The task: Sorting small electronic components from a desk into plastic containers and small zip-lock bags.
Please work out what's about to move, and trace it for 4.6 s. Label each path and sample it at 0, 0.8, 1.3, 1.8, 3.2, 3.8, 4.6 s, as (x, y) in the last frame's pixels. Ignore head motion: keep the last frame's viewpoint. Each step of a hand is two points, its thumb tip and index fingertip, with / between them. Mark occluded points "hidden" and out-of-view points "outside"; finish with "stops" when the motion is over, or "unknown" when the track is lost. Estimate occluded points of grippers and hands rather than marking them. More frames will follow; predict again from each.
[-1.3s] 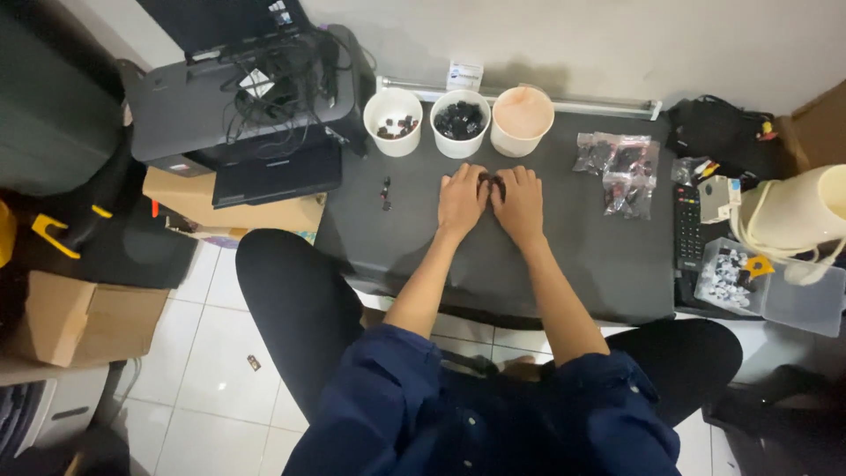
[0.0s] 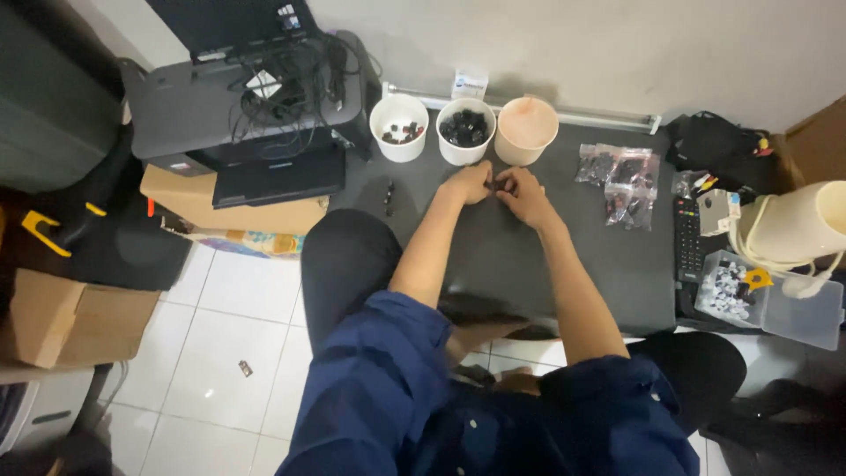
bunch of small black components: (494, 186) (489, 187) (475, 186) stops
left hand: (489, 190)/(487, 182) (477, 197)/(482, 187) (469, 194)/(469, 185) (471, 192)/(470, 181) (464, 193)/(465, 182) (467, 193)/(467, 175) (403, 164)/(409, 162)
right hand: (500, 193)/(499, 179) (497, 192)/(496, 179) (488, 194)/(485, 192) (490, 199)/(482, 183) (488, 203)/(496, 179) (482, 202)/(487, 177) (476, 194)/(481, 174)

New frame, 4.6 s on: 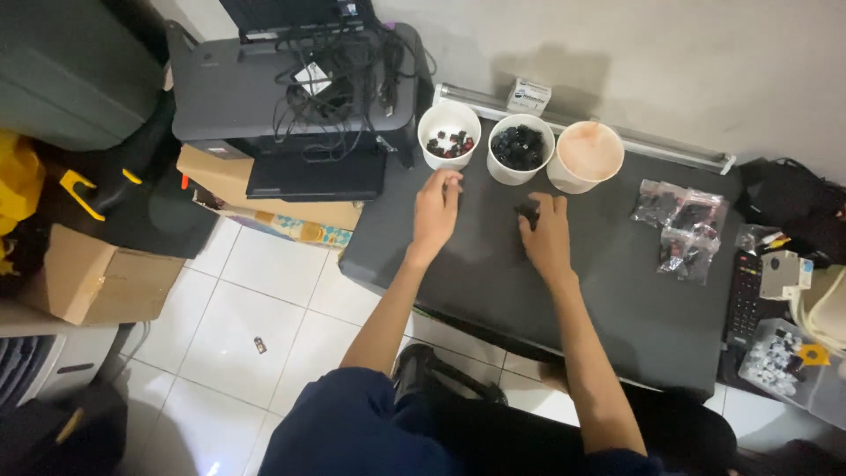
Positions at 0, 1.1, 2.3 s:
left hand: (453, 178)/(460, 177) (470, 197)/(466, 197) (522, 225)/(526, 206)
right hand: (525, 218)/(534, 198) (510, 206)/(508, 201) (546, 227)/(541, 209)

